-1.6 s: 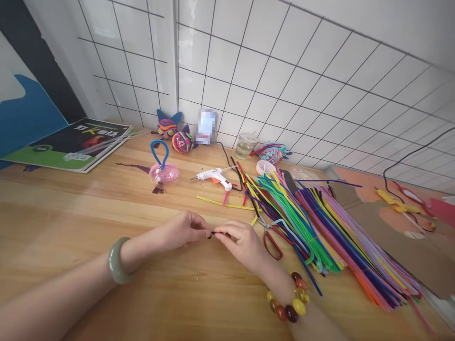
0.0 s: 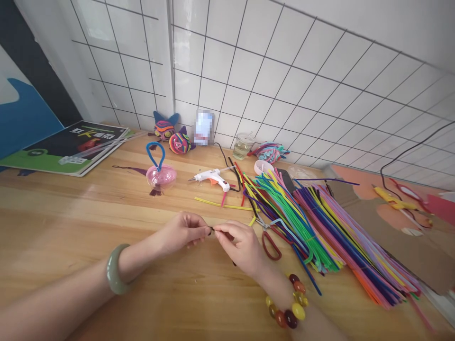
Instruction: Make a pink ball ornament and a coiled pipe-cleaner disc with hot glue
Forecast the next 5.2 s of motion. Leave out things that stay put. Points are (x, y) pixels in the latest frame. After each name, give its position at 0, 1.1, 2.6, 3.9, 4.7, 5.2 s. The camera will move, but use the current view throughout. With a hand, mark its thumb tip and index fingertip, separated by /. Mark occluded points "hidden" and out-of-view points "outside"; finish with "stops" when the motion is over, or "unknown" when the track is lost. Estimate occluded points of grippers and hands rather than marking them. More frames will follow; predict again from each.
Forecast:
left hand: (212, 230)/(208, 239) (214, 232)/(208, 243) (214, 228)/(208, 242) (212, 221)/(205, 237) (213, 229)/(209, 237) (212, 221)/(208, 232)

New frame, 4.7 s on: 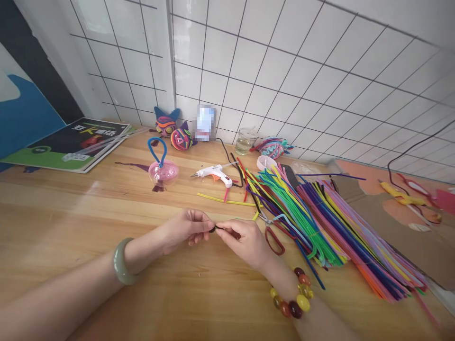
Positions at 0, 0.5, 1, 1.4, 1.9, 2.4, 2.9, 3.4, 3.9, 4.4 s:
black pipe cleaner: (213, 228) (214, 221) (217, 223) (216, 228) (213, 224) (214, 221) (219, 227) (216, 229) (213, 221) (214, 219)
left hand: (216, 224)/(212, 232) (215, 216)/(211, 227) (215, 217)/(208, 230) (214, 214)/(212, 233) (215, 220)/(211, 228) (214, 215)/(208, 229) (217, 222)/(210, 237) (217, 227)/(214, 233) (212, 217)/(208, 229) (212, 215)/(206, 230)
right hand: (219, 231)/(214, 229) (219, 228)/(212, 225) (219, 227)/(217, 223) (220, 232)/(218, 230) (223, 230)/(213, 224) (220, 229)/(214, 221) (220, 231)/(218, 227) (220, 233)/(214, 226) (225, 230)/(213, 222) (222, 228)/(215, 220)

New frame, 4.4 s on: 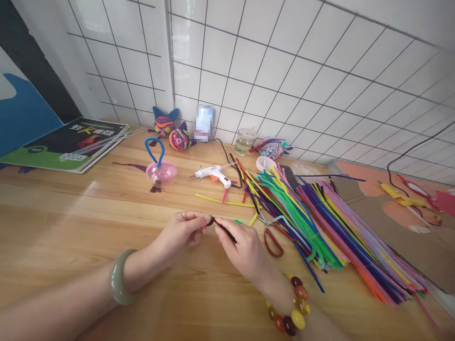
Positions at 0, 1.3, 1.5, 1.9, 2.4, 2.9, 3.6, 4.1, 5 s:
left hand: (210, 217)/(203, 232) (210, 218)/(206, 232) (209, 216)/(206, 231) (209, 213)/(204, 229) (211, 215)/(206, 229) (212, 215)/(209, 236) (215, 218)/(209, 232) (213, 214)/(208, 228) (205, 207)/(212, 224)

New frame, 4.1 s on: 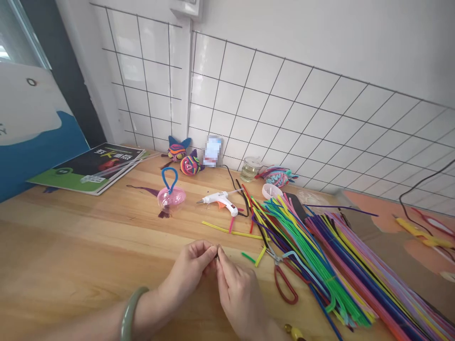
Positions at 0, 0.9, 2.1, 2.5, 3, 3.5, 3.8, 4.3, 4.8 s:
left hand: (222, 246)/(216, 262) (214, 237)/(220, 257) (223, 248)/(220, 263) (220, 246)/(216, 262) (221, 248)/(211, 266) (218, 243)/(212, 263) (223, 255)/(216, 267) (221, 249)/(217, 262) (224, 252)/(220, 266)
right hand: (224, 265)/(217, 248) (229, 262)/(221, 246) (225, 268)/(216, 251) (226, 264)/(218, 249) (222, 262)/(222, 252) (225, 264)/(224, 253) (224, 267)/(221, 256) (223, 266)/(218, 249) (227, 258)/(220, 261)

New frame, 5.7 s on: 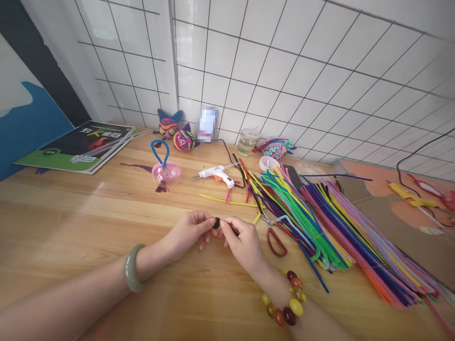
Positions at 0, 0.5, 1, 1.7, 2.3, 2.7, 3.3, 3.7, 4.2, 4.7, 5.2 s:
black pipe cleaner: (216, 223) (216, 223) (213, 219) (197, 196) (192, 193) (192, 193) (193, 194) (194, 195) (196, 196) (199, 198) (200, 200)
white hot glue gun: (216, 173) (216, 173) (216, 173) (216, 173) (214, 173) (215, 169) (247, 185) (241, 208) (231, 217) stops
left hand: (220, 220)/(218, 231) (220, 220)/(217, 225) (216, 216)/(212, 222) (195, 196)/(193, 199) (191, 191)/(190, 197) (190, 191)/(189, 196) (191, 192)/(190, 199) (192, 193)/(191, 200) (193, 193)/(193, 199) (197, 196)/(198, 201) (198, 197)/(199, 203)
right hand: (223, 222)/(217, 229) (223, 223)/(218, 229) (229, 218)/(219, 220) (241, 205)/(234, 205) (223, 178)/(223, 179) (222, 174)/(224, 178) (252, 195)/(248, 197) (239, 218)/(237, 222) (231, 227)/(230, 217) (231, 228)/(231, 214) (230, 227)/(230, 213)

